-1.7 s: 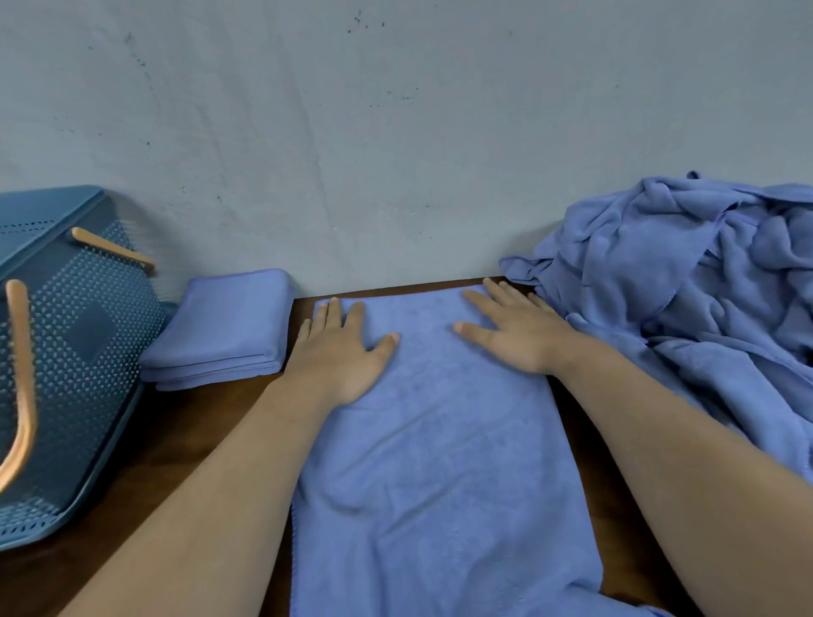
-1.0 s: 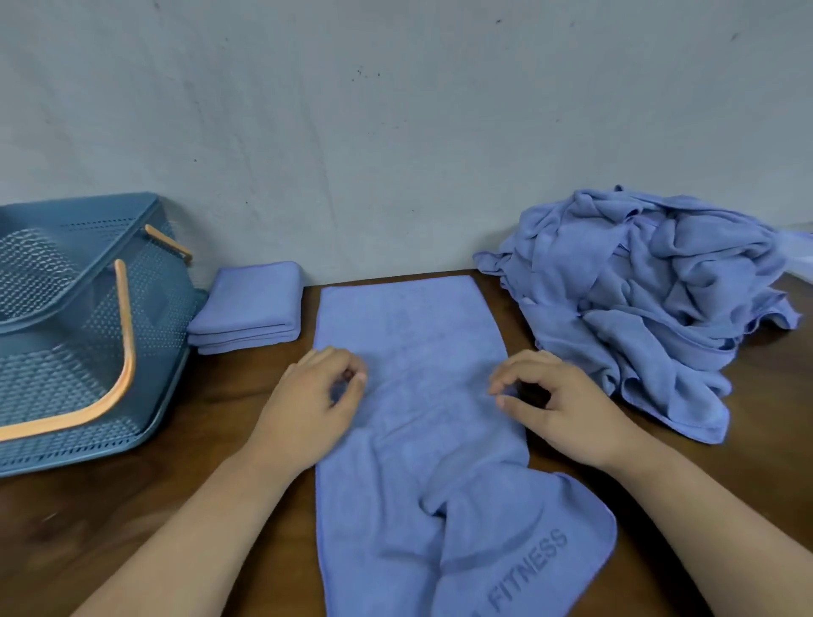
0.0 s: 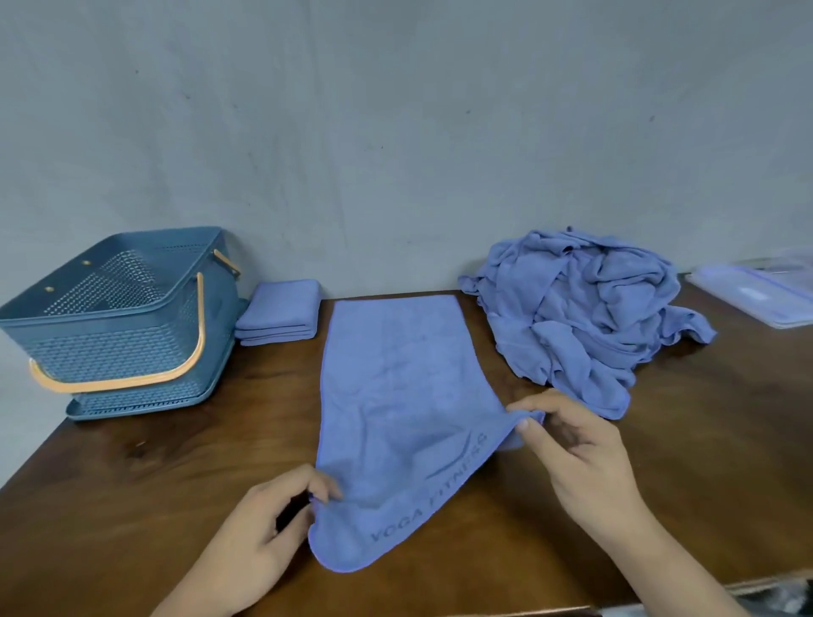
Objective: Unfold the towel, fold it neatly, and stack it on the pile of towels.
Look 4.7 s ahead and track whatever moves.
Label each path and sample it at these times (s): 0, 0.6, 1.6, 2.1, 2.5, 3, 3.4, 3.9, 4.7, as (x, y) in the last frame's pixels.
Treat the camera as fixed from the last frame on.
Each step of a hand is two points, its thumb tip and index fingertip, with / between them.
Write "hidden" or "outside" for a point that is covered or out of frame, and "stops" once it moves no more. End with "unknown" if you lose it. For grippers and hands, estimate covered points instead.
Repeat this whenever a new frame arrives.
blue towel: (406, 413) (410, 436) (410, 426) (409, 385) (409, 375) (412, 398) (410, 441) (416, 427) (412, 428)
left hand: (314, 503)/(323, 506) (283, 530)/(335, 526) (311, 511)/(324, 507) (316, 342)/(310, 369) (391, 349)/(386, 334) (409, 399)/(400, 356) (399, 430)/(394, 397) (370, 373)/(356, 341) (331, 390)/(328, 389)
right hand: (521, 417)/(510, 408) (505, 450)/(495, 449) (526, 440)/(516, 438) (487, 317)/(478, 316) (433, 341)/(430, 327) (425, 393)/(421, 354) (426, 426)/(418, 393) (452, 361)/(450, 337) (474, 379)/(481, 377)

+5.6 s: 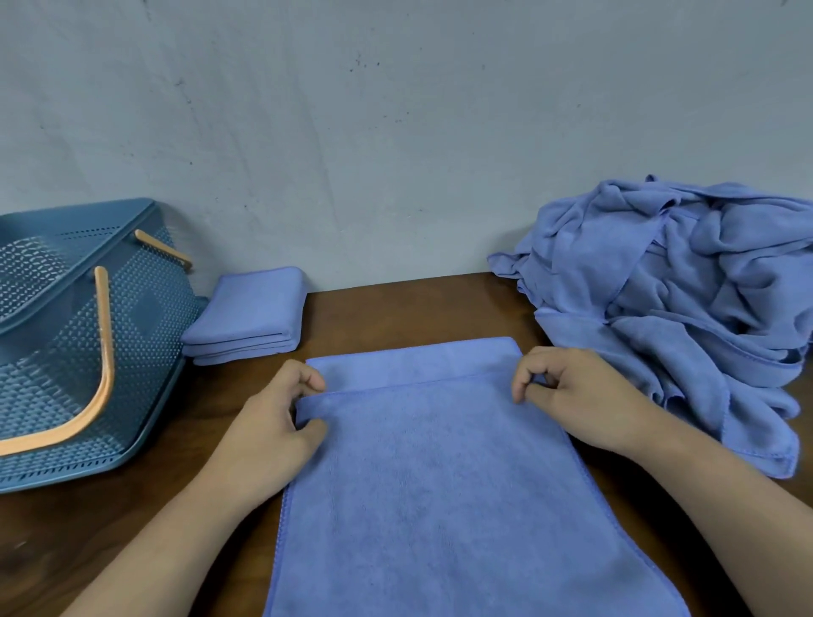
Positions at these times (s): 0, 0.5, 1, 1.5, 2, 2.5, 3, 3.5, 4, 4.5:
blue towel: (445, 490) (439, 483) (444, 488) (443, 487) (436, 480) (434, 477) (439, 478) (433, 484) stops
left hand: (312, 424)/(323, 392) (303, 372)/(291, 361) (319, 428)/(332, 416) (321, 391)/(330, 367) (323, 394)/(320, 360) (330, 380)/(319, 344) (324, 393)/(312, 351) (316, 403)/(303, 357) (394, 502)/(386, 423) (408, 424)/(385, 366)
right hand: (532, 393)/(518, 404) (536, 341)/(513, 344) (516, 391)/(503, 381) (519, 379)/(508, 371) (515, 378)/(501, 359) (516, 375)/(500, 352) (521, 370)/(508, 339) (473, 416)/(465, 357) (471, 416)/(466, 358) (471, 430)/(468, 362)

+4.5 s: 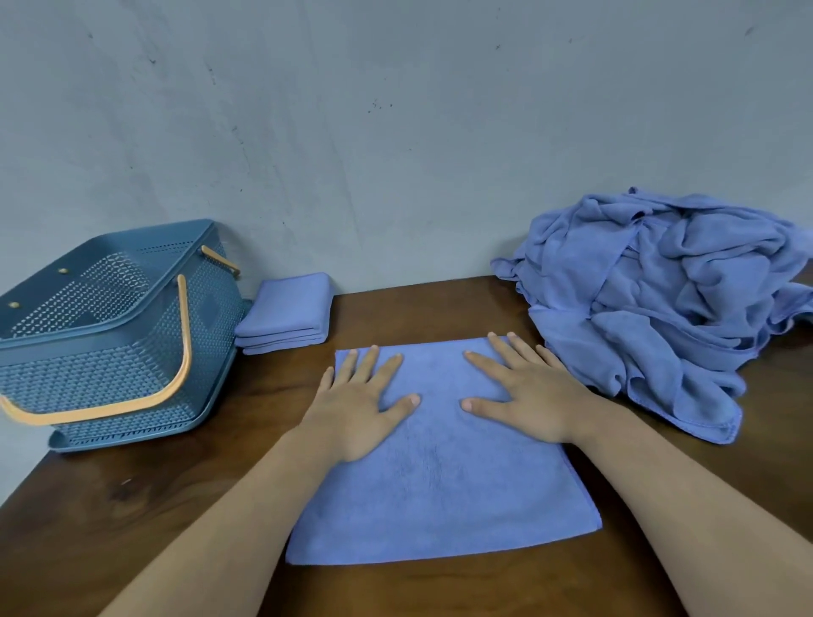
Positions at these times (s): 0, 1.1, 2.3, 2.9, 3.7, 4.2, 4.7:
blue towel: (434, 445) (434, 445) (431, 444) (436, 433) (431, 411) (433, 399) (435, 396)
left hand: (416, 397)/(398, 352) (397, 546)/(377, 445) (436, 552)/(434, 562) (334, 548)/(349, 531) (305, 409)/(317, 412) (343, 379)/(339, 351) (349, 374)/(359, 352)
right hand: (466, 401)/(468, 349) (484, 532)/(497, 430) (493, 559)/(480, 535) (572, 527)/(541, 499) (561, 401)/(548, 392) (514, 365)/(504, 360) (517, 360)/(505, 338)

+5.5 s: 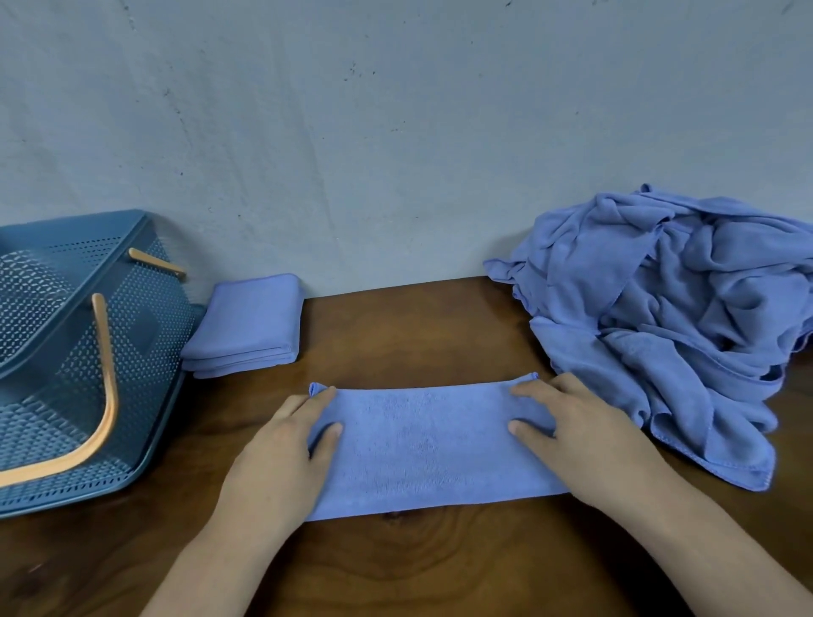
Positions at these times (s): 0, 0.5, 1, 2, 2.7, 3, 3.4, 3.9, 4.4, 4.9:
blue towel: (432, 448) (427, 449) (427, 449) (450, 499) (446, 483) (446, 462) (457, 448) (422, 458) (378, 466) (369, 465)
left hand: (334, 420)/(332, 380) (425, 467)/(415, 401) (403, 485)/(372, 389) (483, 539)/(469, 433) (473, 510)/(445, 413) (465, 478)/(440, 394) (361, 490)/(349, 412) (353, 475)/(342, 408) (346, 474)/(321, 405) (343, 470)/(319, 405)
right hand: (514, 415)/(510, 385) (437, 459)/(429, 397) (476, 479)/(469, 386) (494, 445)/(520, 439) (502, 474)/(481, 406) (510, 480)/(495, 375) (537, 449)/(523, 366) (458, 387)/(429, 327) (378, 445)/(361, 378) (364, 453)/(347, 377)

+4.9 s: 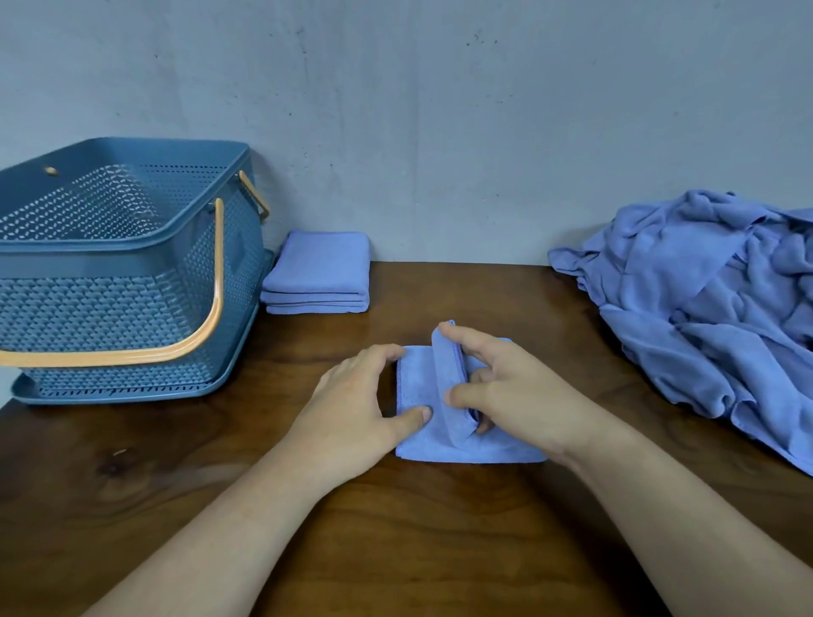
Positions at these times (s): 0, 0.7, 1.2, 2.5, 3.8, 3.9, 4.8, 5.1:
blue towel: (455, 405) (463, 402) (452, 396) (443, 397) (457, 385) (453, 383) (317, 252) (312, 220)
left hand: (430, 405)/(407, 343) (409, 393)/(434, 377) (397, 354)/(400, 343) (401, 334)/(402, 337) (410, 341)/(412, 328) (405, 340)/(406, 319) (250, 285)/(203, 244) (286, 306)/(249, 264)
right hand: (452, 392)/(439, 320) (492, 396)/(477, 370) (452, 427)/(457, 357) (466, 399)/(456, 361) (505, 360)/(501, 354) (499, 358)/(482, 336) (359, 220)/(324, 204) (339, 216)/(326, 195)

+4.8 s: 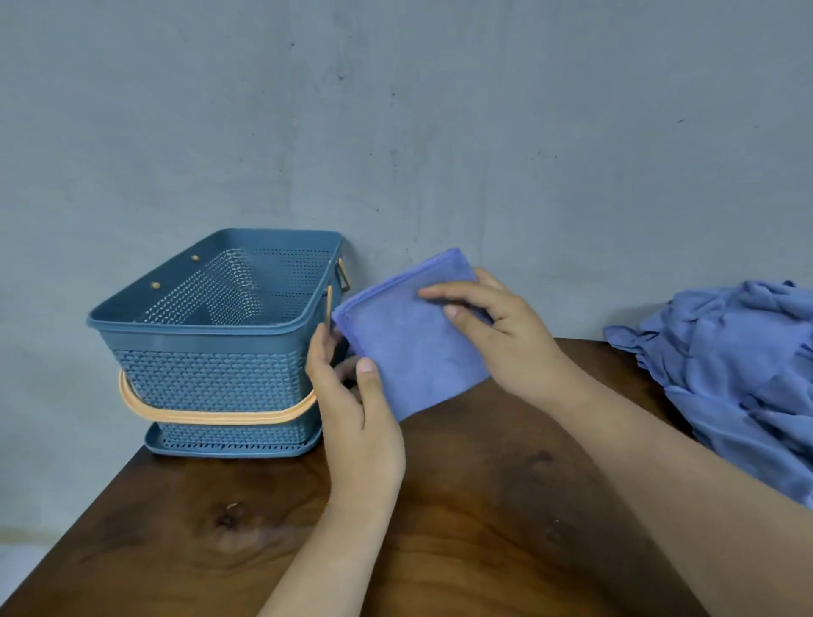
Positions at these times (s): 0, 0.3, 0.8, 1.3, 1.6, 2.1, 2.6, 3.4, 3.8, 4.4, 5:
blue towel: (413, 335) (389, 296) (380, 320) stops
blue towel: hidden hidden hidden hidden hidden (761, 334) (774, 287) (646, 530) (625, 521) (619, 530) (625, 529)
left hand: (360, 362)/(324, 326) (376, 377)/(346, 339) (393, 396)/(375, 356) (444, 415)/(439, 374) (532, 453)/(537, 416) (746, 314)/(726, 281) (684, 189)/(677, 199) (615, 439)/(613, 471) (587, 444)/(604, 451) (566, 419)/(568, 392) (533, 436)/(518, 374)
right hand: (449, 310)/(423, 296) (413, 294)/(402, 276) (399, 317)/(400, 305) (501, 390)/(494, 363) (644, 414)/(636, 395) outside outside (696, 419)/(725, 379) (707, 440)/(691, 389) (654, 472)/(599, 428) (639, 425)/(620, 420)

